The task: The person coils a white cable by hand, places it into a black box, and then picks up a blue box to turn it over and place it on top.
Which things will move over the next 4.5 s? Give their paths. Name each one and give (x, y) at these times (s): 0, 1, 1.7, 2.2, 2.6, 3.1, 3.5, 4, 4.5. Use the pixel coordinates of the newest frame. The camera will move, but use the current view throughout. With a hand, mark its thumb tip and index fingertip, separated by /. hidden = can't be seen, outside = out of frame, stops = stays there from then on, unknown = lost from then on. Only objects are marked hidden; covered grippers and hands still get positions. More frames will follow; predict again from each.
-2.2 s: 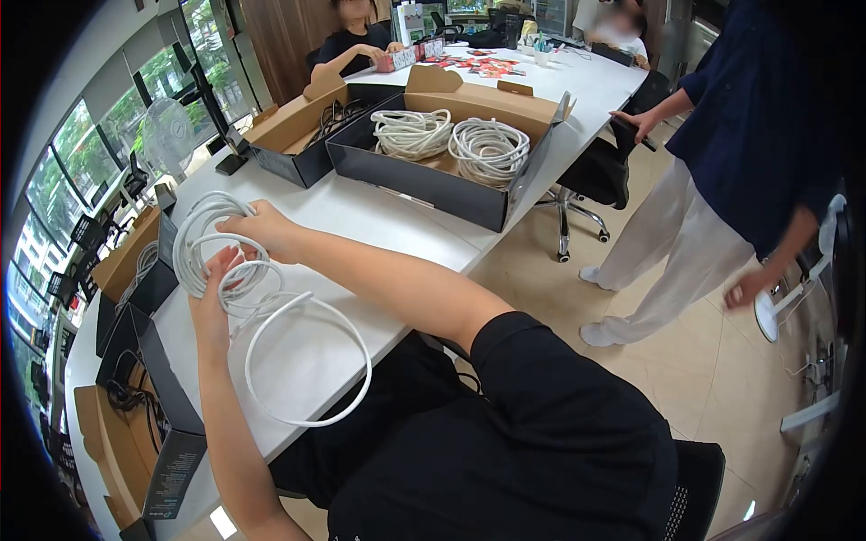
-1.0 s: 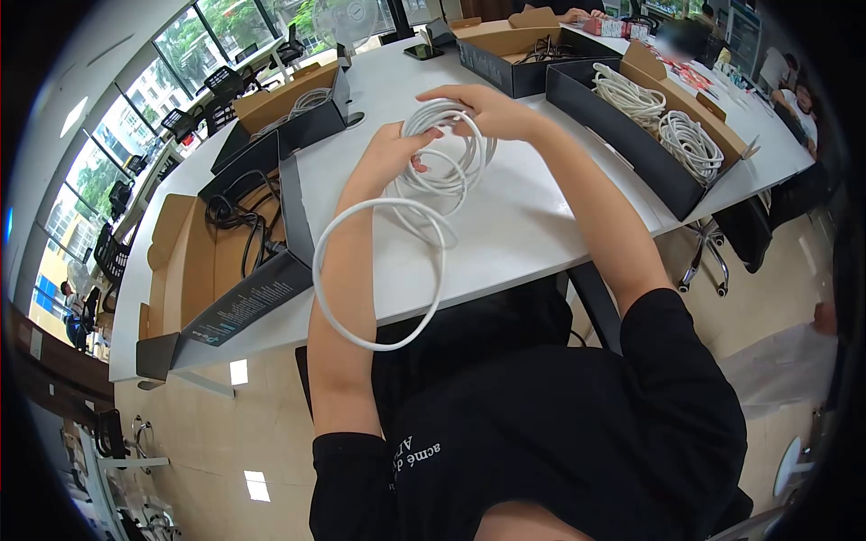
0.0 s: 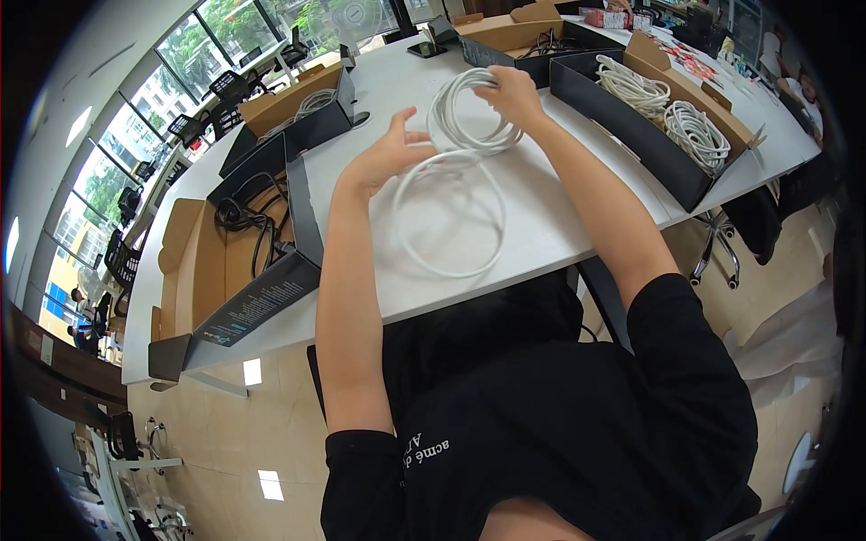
white coiled cable: (474, 115) (519, 67) (505, 90) (492, 82) (512, 70) (518, 68) (528, 57) (526, 65) (536, 69)
left hand: (440, 150)/(411, 118) (440, 121)/(441, 111) (466, 129)/(440, 116) (433, 102)/(447, 126) (448, 113)/(437, 127) (454, 129)/(453, 116) (458, 173)/(455, 180) (483, 157)/(476, 133) (432, 164)/(447, 150)
right hand: (475, 89)/(487, 88) (528, 46)/(532, 45) (514, 68)/(518, 68) (500, 57)/(502, 56) (516, 46)/(524, 47) (525, 46)/(534, 50) (542, 40)/(549, 43) (534, 48)/(539, 49) (545, 55)/(552, 57)

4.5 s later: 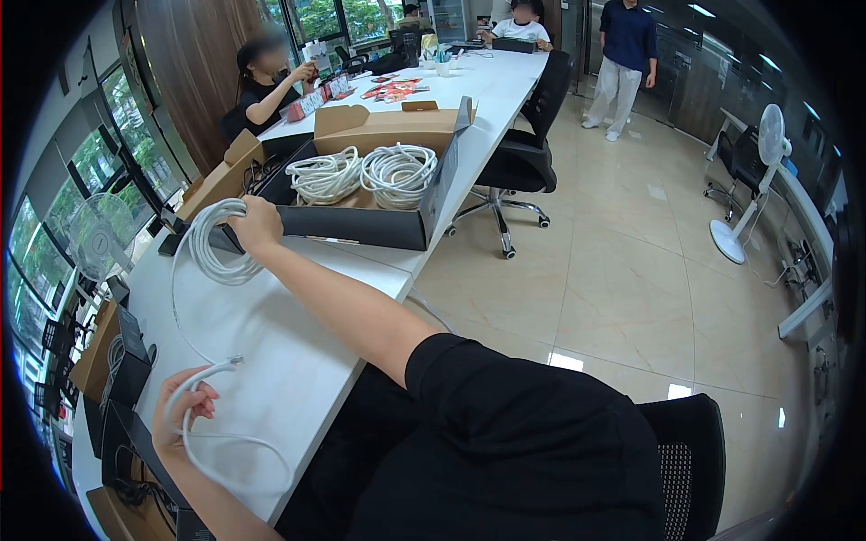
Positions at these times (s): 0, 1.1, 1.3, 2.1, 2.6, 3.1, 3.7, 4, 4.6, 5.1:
white coiled cable: (225, 245) (190, 253) (186, 312) (184, 347) (172, 341) (151, 346) (176, 366) (164, 327) (145, 348) (196, 365)
left hand: (199, 393)/(204, 370) (146, 354)/(137, 338) (150, 372)/(141, 355) (166, 371)/(171, 355) (151, 369)/(157, 353) (149, 367)/(157, 369) (154, 365)/(158, 371) (175, 352)/(174, 341) (141, 366)/(151, 375) (180, 366)/(175, 366)
right hand: (232, 217)/(239, 212) (195, 226)/(197, 216) (181, 280)/(179, 268) (179, 318)/(178, 307) (160, 307)/(166, 315) (157, 329)/(160, 332) (168, 348)/(171, 340) (169, 300)/(178, 296) (166, 362)/(171, 328) (191, 365)/(192, 355)

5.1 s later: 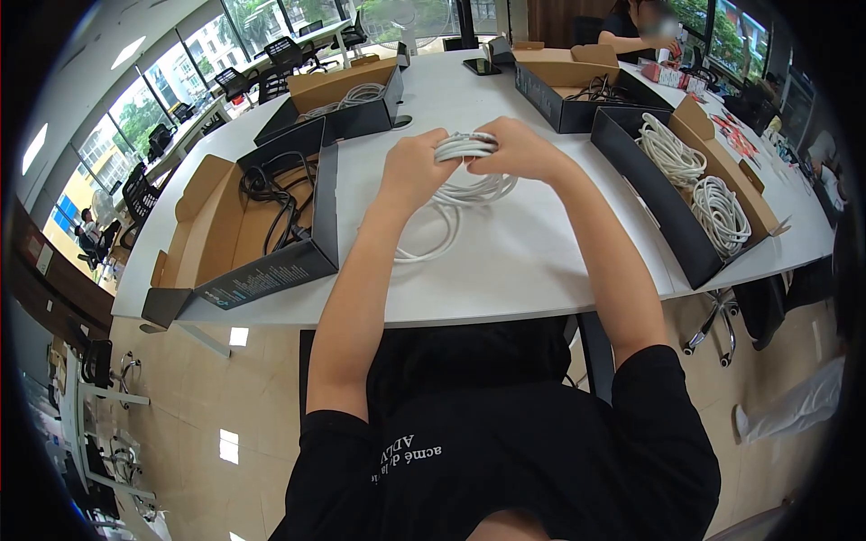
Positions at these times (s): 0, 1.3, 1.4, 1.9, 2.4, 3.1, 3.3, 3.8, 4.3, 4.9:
white coiled cable: (470, 168) (453, 144) (456, 145) (477, 105) (420, 125) (443, 137) (464, 118) (427, 125) (454, 178) (454, 171)
left hand: (455, 154)/(448, 149) (423, 130)/(414, 132) (425, 131)/(415, 131) (464, 132)/(466, 124) (400, 110)/(400, 116) (432, 131)/(418, 133) (449, 129)/(456, 138) (418, 113)/(416, 116) (437, 138)/(422, 126) (442, 136)/(424, 115)
right hand: (469, 164)/(473, 158) (477, 144)/(498, 130) (480, 125)/(505, 108) (505, 81)/(508, 79) (436, 147)/(441, 135) (458, 123)/(468, 127) (487, 101)/(494, 108) (428, 153)/(428, 149) (473, 140)/(431, 158) (440, 166)/(449, 171)

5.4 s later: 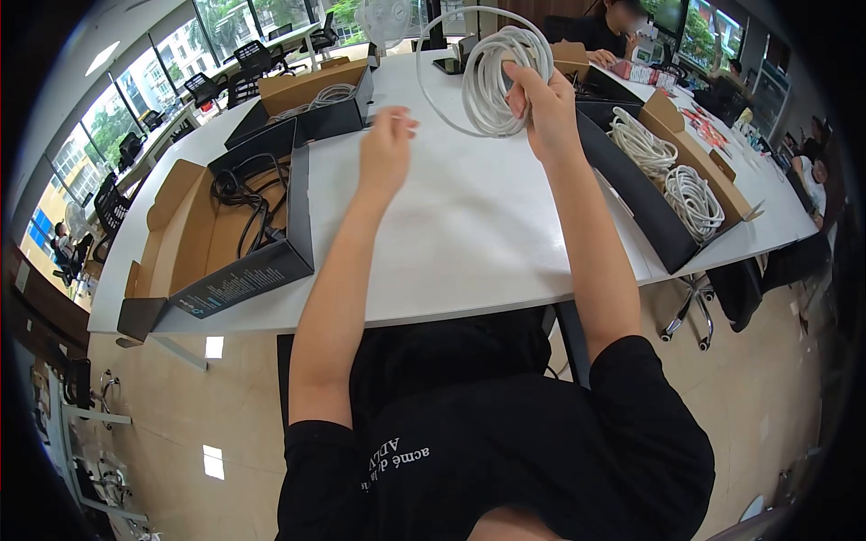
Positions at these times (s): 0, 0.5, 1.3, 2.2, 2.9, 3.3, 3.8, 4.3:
white coiled cable: (505, 81) (450, 125) (445, 160) (446, 147) (432, 135) (384, 126) (391, 131) (409, 129)
left hand: (413, 120)/(406, 113) (446, 126)/(429, 96) (438, 135)/(432, 143) (409, 105)/(433, 126) (407, 121)/(408, 126) (356, 118)/(357, 133) (389, 119)/(388, 119) (404, 129)/(388, 135)
right hand: (511, 69)/(516, 77) (479, 106)/(489, 118) (445, 138)/(443, 134) (450, 119)/(454, 120) (448, 118)/(450, 125) (410, 172)/(404, 147) (415, 145)/(410, 137) (435, 123)/(430, 108)

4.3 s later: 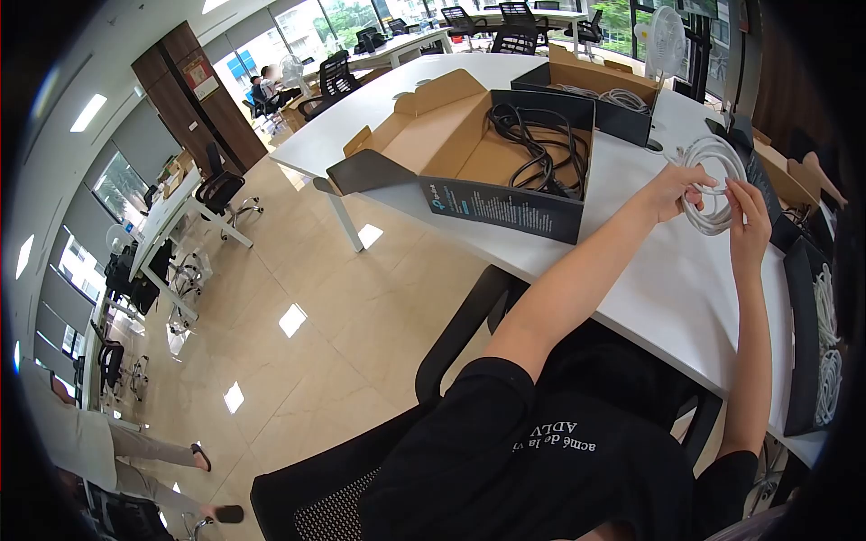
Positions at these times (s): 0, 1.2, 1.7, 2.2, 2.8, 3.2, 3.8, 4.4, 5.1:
white coiled cable: (712, 185) (710, 191) (733, 197) (737, 195) (746, 195) (724, 186) (705, 193) hidden hidden
left hand: (712, 184)/(698, 180) (707, 189)/(701, 185) (733, 194)/(727, 197) (733, 189)/(714, 207) (744, 233)/(725, 225) (738, 211)/(727, 233) (733, 198)/(736, 202) unknown
right hand: (729, 194)/(731, 179) (732, 201)/(738, 194) (751, 191)/(746, 192) (761, 190)/(757, 197) (769, 187)/(768, 190) (755, 209)/(764, 195) (745, 226)/(757, 217) unknown

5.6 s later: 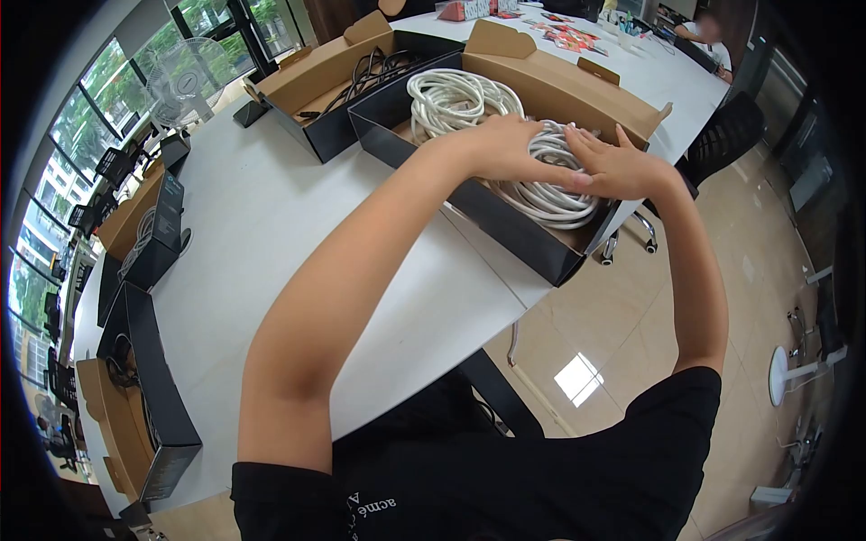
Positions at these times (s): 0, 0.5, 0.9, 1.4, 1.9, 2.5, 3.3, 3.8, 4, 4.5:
black and blue TP-Link box: (498, 151) (498, 151) (546, 169) (556, 234) (446, 303) (335, 349) (349, 396) (304, 337) (301, 331) (298, 317)
left hand: (574, 195)/(539, 130) (493, 163)/(439, 108) (535, 225)/(441, 149) (557, 483)/(486, 336) (113, 339)/(115, 268) (104, 444)/(114, 376) outside (268, 508)/(186, 436) (257, 479)/(196, 422) (273, 463)/(226, 426)
right hand: (563, 174)/(570, 131) (571, 169)/(572, 128) (691, 143)/(687, 134) (671, 174)/(661, 157) (605, 178)/(593, 161) (497, 151)/(481, 143) (591, 264)/(598, 213) (470, 310)/(476, 252) (490, 327)/(473, 283) (463, 313)/(460, 254)

